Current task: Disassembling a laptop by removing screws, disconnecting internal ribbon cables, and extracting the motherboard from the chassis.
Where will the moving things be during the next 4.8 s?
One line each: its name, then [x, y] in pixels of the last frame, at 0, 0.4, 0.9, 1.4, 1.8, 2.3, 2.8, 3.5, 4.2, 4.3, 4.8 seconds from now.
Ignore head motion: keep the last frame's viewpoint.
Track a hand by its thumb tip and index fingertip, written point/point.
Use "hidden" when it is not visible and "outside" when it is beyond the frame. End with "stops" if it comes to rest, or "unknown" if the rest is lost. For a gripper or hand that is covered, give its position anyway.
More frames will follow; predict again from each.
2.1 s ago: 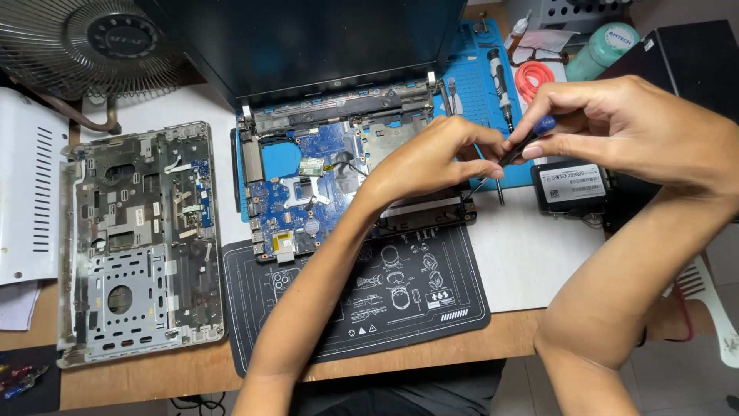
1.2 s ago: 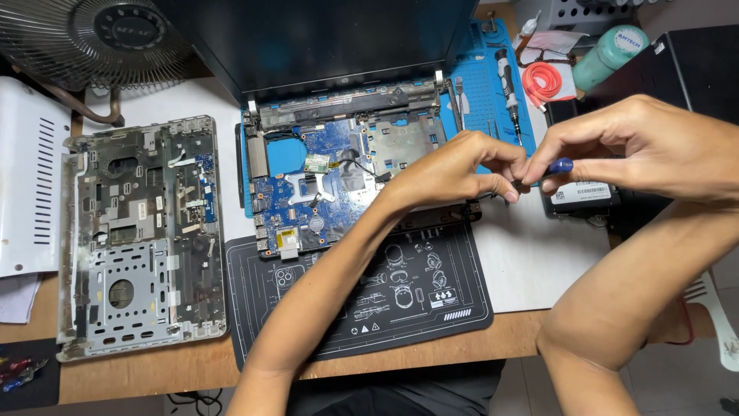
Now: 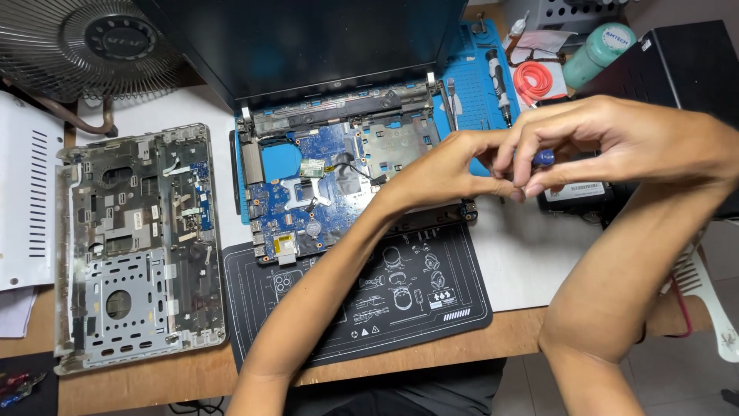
blue-capped black screwdriver: [533, 163] [523, 164] [520, 156] [514, 122] [510, 111] [499, 119] [474, 110] [452, 93] [408, 150] [403, 153] [467, 123]
small wireless card with black wires: [312, 168] [312, 168] [312, 168] [312, 168] [312, 168] [312, 168] [312, 168] [312, 168] [354, 177] [361, 178] [393, 185]
left hand: [525, 197]/[541, 163] [510, 199]/[522, 180] [512, 194]/[519, 176] [453, 185]/[454, 176] [437, 139]/[447, 141] [461, 147]/[477, 129] [451, 139]/[460, 122] [353, 171]/[388, 161] [373, 169]/[384, 158] [371, 169]/[377, 163] [379, 180]/[384, 172]
right hand: [535, 191]/[515, 197] [531, 192]/[504, 189] [518, 188]/[494, 188] [543, 118]/[522, 106] [541, 107]/[523, 93] [531, 114]/[513, 106] [502, 103]/[483, 93] [473, 106]/[467, 99] [389, 187]/[396, 176] [383, 185]/[393, 182] [441, 157]/[455, 156]

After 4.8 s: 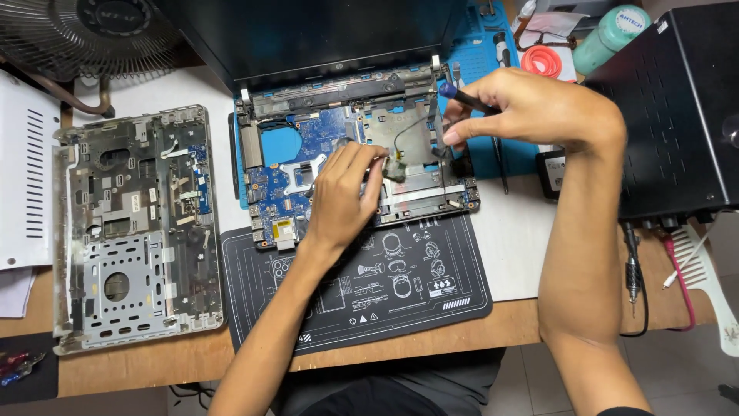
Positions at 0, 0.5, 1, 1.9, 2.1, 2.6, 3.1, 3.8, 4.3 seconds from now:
blue-capped black screwdriver: [473, 103] [465, 88] [449, 75] [479, 103] [476, 109] stops
small wireless card with black wires: [395, 170] [387, 116] [372, 112] stops
left hand: [380, 165]/[386, 156] [365, 203]/[368, 206] [353, 192]/[376, 206] [380, 215]/[377, 206] [374, 212]/[376, 201] [369, 210]/[376, 200] [370, 210]/[377, 199] [355, 211]/[371, 198] [359, 212]/[371, 209]
right hand: [445, 141]/[459, 140] [447, 109]/[469, 125] [438, 84]/[475, 101] [471, 89]/[477, 64] [468, 92]/[483, 63] [402, 193]/[408, 175] [406, 208]/[422, 192] [431, 179]/[442, 179] [472, 134]/[476, 135]

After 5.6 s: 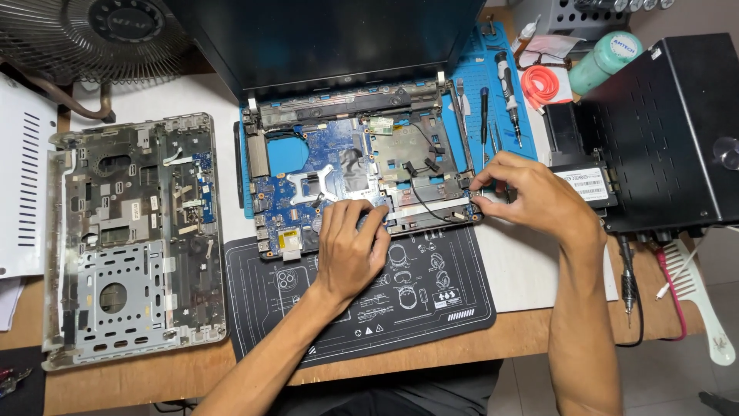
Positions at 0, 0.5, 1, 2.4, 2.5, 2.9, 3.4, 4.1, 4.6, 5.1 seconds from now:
small circuit board with white ribbon cable: [454, 202] [454, 202] [454, 200] [436, 200] [437, 200] [436, 200] [417, 207] [448, 223] [474, 198] [574, 106]
left hand: [374, 224]/[385, 215] [380, 223]/[389, 211] [387, 222]/[390, 206] [387, 218]/[384, 208] [383, 220]/[388, 206] [381, 224]/[396, 208] [378, 222]/[393, 210] [421, 263]/[382, 208] [411, 240]/[402, 194] [410, 239]/[414, 211]
right hand: [478, 206]/[479, 191] [476, 207]/[481, 191] [480, 201]/[480, 191] [452, 166]/[461, 177] [464, 159]/[471, 164] [470, 166]/[454, 163] [414, 202]/[420, 189] [413, 206]/[410, 209] [447, 187]/[443, 183] [587, 117]/[582, 103]

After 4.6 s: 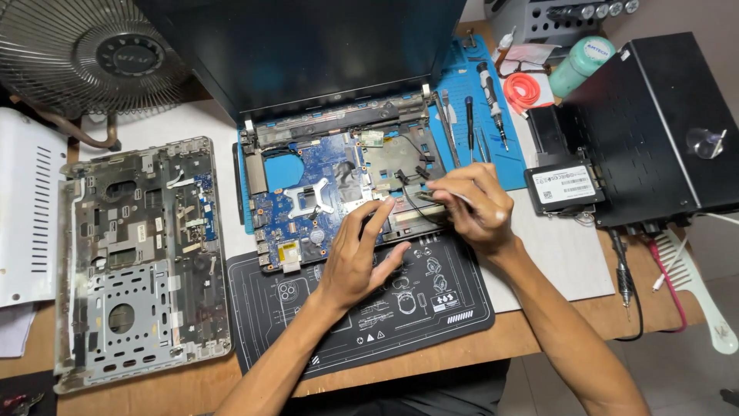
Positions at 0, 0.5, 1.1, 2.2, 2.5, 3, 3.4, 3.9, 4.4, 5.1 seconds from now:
small circuit board with white ribbon cable: [462, 200] [551, 108] [500, 123] [520, 121] stops
left hand: [404, 243]/[392, 200] [404, 243]/[406, 216] [393, 237]/[396, 232] [390, 234]/[388, 225] [399, 240]/[399, 228] [394, 240]/[397, 234] [394, 239]/[397, 233] [375, 221]/[377, 217] [234, 199]/[237, 187] [228, 196]/[209, 167]
right hand: [434, 190]/[430, 187] [563, 117]/[557, 104] [497, 133]/[500, 111] [543, 119]/[536, 114] [541, 119]/[533, 114] [462, 149]/[459, 144] [462, 148]/[458, 145] [455, 151]/[449, 149] [386, 165]/[378, 164] [268, 176]/[262, 173]

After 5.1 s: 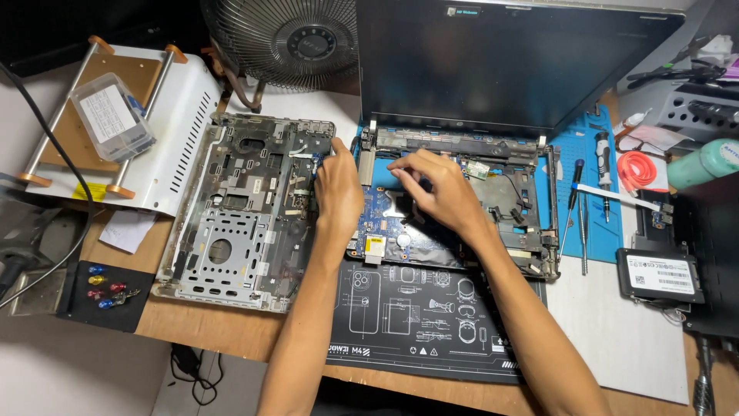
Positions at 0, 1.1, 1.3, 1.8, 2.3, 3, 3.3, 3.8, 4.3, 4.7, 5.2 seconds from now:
black tweezers: hidden [460, 137] [467, 164] [448, 179] [447, 179] [446, 180] [446, 180] [457, 175] [460, 173] [460, 171] [460, 179]
left hand: [343, 179]/[336, 150] [405, 144]/[413, 129] [400, 147]/[396, 148] [396, 144]/[396, 153] [399, 147]/[398, 154] [393, 143]/[399, 156] [395, 142]/[403, 154] [389, 145]/[397, 153] [397, 148]/[409, 141] [401, 148]/[407, 140] [407, 148]/[411, 137]
right hand: [394, 174]/[390, 169] [456, 135]/[453, 133] [450, 152]/[457, 150] [436, 174]/[438, 170] [436, 175]/[436, 173] [435, 178]/[435, 175] [434, 179]/[435, 177] [446, 166]/[446, 162] [444, 163]/[441, 157] [448, 161]/[446, 156] [448, 171]/[446, 166]

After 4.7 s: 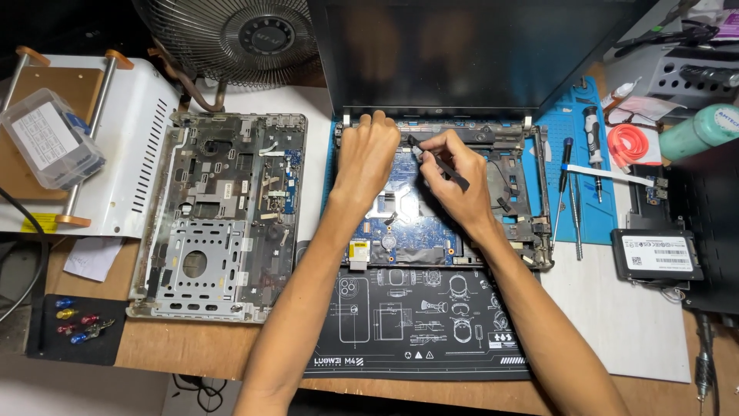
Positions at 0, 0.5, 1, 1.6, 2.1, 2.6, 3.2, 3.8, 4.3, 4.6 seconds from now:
black tweezers: [441, 165] [442, 174] [440, 174] [438, 175] [445, 168] [449, 161] [456, 161] [453, 156] [463, 141] [498, 131]
left hand: [377, 143]/[383, 134] [383, 143]/[386, 130] [398, 141]/[401, 123] [397, 145]/[400, 130] [393, 143]/[402, 131] [406, 147]/[405, 132] [373, 122]/[376, 117] [374, 109]/[367, 126] [384, 167]/[379, 176] [392, 173]/[366, 166]
right hand: [428, 155]/[424, 150] [428, 165]/[425, 160] [426, 166]/[424, 163] [426, 166]/[422, 164] [433, 160]/[430, 156] [428, 151]/[424, 147] [439, 146]/[433, 144] [437, 146]/[433, 139] [454, 127]/[433, 146] [487, 146]/[492, 169]

